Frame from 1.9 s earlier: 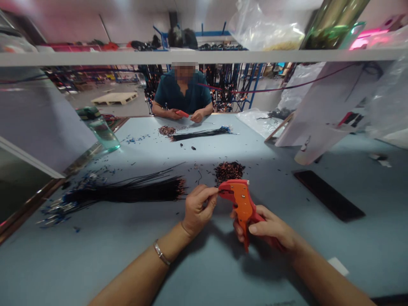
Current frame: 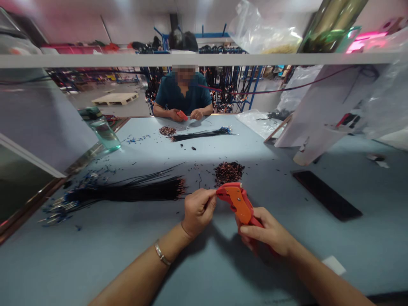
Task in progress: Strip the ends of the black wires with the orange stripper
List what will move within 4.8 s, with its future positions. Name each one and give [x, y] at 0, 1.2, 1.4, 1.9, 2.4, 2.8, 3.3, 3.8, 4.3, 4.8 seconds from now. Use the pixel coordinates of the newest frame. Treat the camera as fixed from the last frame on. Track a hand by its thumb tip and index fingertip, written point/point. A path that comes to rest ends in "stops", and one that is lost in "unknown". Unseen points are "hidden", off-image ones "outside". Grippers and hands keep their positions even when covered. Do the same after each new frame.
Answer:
orange and red wire stripper: [244, 211] [247, 201] [245, 202] [246, 200] [246, 196] [239, 203] [229, 210] stops
single black wire: [203, 191] [203, 190] [204, 191] [203, 190] [205, 191] [206, 189] [207, 181] [211, 181] stops
left hand: [206, 197]/[212, 196] [204, 192]/[208, 193] [206, 192]/[208, 194] [205, 190]/[206, 193] [206, 192]/[208, 195] [211, 194]/[212, 197] [212, 196]/[209, 194] [219, 206]/[218, 204] [221, 205]/[219, 208] [222, 206]/[219, 209]
right hand: [231, 231]/[237, 235] [237, 218]/[230, 211] [237, 223]/[228, 212] [244, 227]/[227, 207] [240, 220]/[226, 200] [230, 222]/[225, 204] [230, 216]/[223, 198] [232, 215]/[225, 196] [229, 217]/[223, 197] [233, 219]/[223, 199]

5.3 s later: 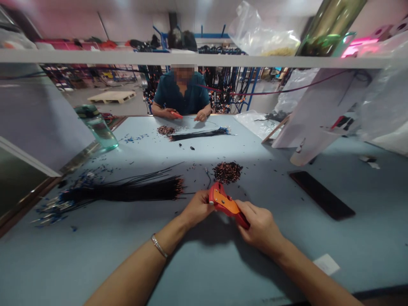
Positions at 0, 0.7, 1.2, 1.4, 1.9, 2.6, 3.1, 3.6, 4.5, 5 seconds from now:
orange and red wire stripper: [229, 206] [231, 204] [230, 207] [227, 220] [227, 221] [246, 195] [232, 203] [236, 198] [252, 188] [260, 185]
single black wire: [209, 182] [203, 184] [187, 184] [184, 181] [198, 183] [199, 182] [208, 200] [217, 199] stops
left hand: [219, 206]/[219, 207] [210, 193]/[208, 200] [196, 186]/[198, 187] [193, 184]/[195, 185] [206, 194]/[209, 198] [213, 203]/[217, 191] [222, 212]/[226, 213] [214, 198]/[220, 200] [207, 198]/[211, 197] [195, 198]/[204, 193]
right hand: [231, 216]/[223, 203] [229, 216]/[223, 204] [225, 226]/[222, 204] [227, 227]/[220, 214] [232, 227]/[224, 213] [244, 199]/[228, 201] [236, 215]/[217, 218] [239, 242]/[218, 217] [254, 224]/[232, 198] [257, 204]/[243, 188]

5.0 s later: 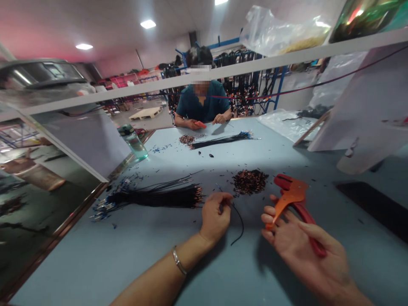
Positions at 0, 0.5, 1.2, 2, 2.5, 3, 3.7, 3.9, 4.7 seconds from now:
orange and red wire stripper: [293, 198] [295, 208] [304, 200] [297, 202] [296, 203] [291, 203] [288, 203] [288, 205] [277, 201]
single black wire: [238, 212] [237, 212] [238, 213] [240, 214] [240, 214] [236, 222] [234, 198] [224, 191] [232, 190]
left hand: [215, 207]/[224, 202] [211, 209]/[222, 196] [216, 210]/[228, 201] [213, 221]/[236, 221] [220, 221]/[224, 225] [225, 223]/[225, 226] [223, 204]/[225, 206] [218, 191]/[217, 194] [210, 198]/[218, 190]
right hand: [290, 221]/[271, 200] [294, 221]/[280, 204] [284, 217]/[279, 203] [276, 214]/[276, 207] [275, 213]/[273, 206] [272, 215]/[270, 209] [270, 217]/[267, 209] [270, 217]/[268, 211] [263, 227]/[252, 214]

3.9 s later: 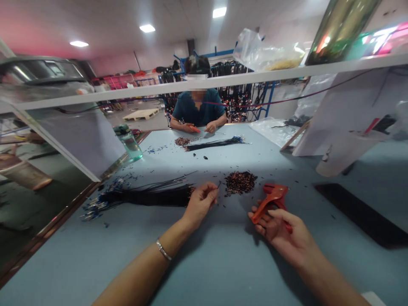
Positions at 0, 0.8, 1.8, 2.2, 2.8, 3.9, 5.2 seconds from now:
orange and red wire stripper: [272, 202] [262, 199] [246, 209] [253, 203] [248, 208] [248, 210] [254, 203]
single black wire: [216, 190] [224, 190] [225, 210] [227, 213] [229, 220] [231, 220] [234, 218]
left hand: [210, 190]/[209, 193] [203, 197]/[210, 190] [211, 204]/[214, 200] [214, 208]/[216, 206] [216, 210]/[218, 205] [223, 215]/[220, 215] [222, 227]/[234, 222]
right hand: [256, 214]/[255, 208] [250, 222]/[241, 212] [250, 243]/[228, 222] [252, 230]/[253, 236] [255, 244]/[231, 218] [259, 252]/[231, 223] [258, 240]/[235, 214]

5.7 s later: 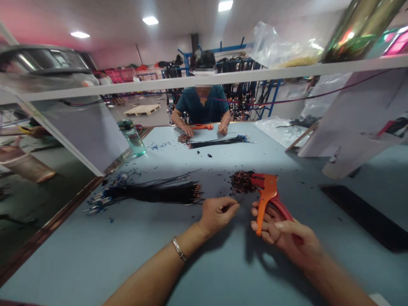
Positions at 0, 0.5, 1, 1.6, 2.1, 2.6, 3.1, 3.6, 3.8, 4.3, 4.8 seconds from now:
orange and red wire stripper: [270, 197] [257, 205] [246, 214] [244, 215] [246, 213] [259, 206] [256, 209] stops
single black wire: [231, 206] [222, 198] [217, 203] [217, 200] [218, 199] [221, 197] stops
left hand: [229, 209]/[230, 211] [216, 197]/[219, 195] [217, 201]/[221, 195] [220, 200]/[222, 199] [223, 200]/[224, 201] [219, 196]/[222, 199] [221, 196]/[221, 200] [221, 196]/[222, 201] stops
right hand: [268, 225]/[249, 207] [251, 238]/[244, 224] [251, 233]/[240, 208] [253, 233]/[241, 209] [253, 232]/[242, 209] [253, 233]/[242, 216] [258, 235]/[240, 220] [259, 238]/[240, 224] [260, 238]/[241, 224] [259, 239]/[241, 226] [258, 243]/[241, 229]

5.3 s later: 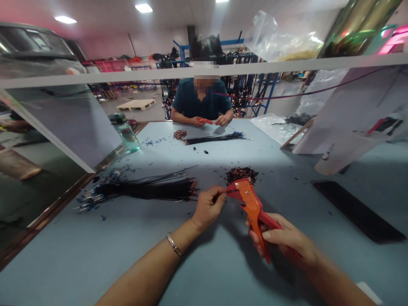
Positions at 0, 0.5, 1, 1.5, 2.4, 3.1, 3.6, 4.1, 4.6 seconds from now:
orange and red wire stripper: [254, 209] [254, 211] [253, 210] [256, 202] [252, 211] [253, 211] [258, 202] [240, 211] [240, 210]
left hand: [216, 195]/[220, 198] [215, 196]/[220, 199] [216, 197]/[220, 199] [214, 192]/[216, 197] [217, 194]/[221, 198] [217, 194]/[220, 197] [216, 193]/[216, 198] [227, 203]/[225, 206] [231, 208]/[231, 209]
right hand: [254, 237]/[240, 226] [251, 238]/[243, 231] [243, 235]/[247, 237] [253, 229]/[240, 219] [249, 234]/[239, 231] [241, 230]/[244, 234] [245, 223]/[241, 207] [246, 224]/[237, 204] [245, 223]/[237, 204]

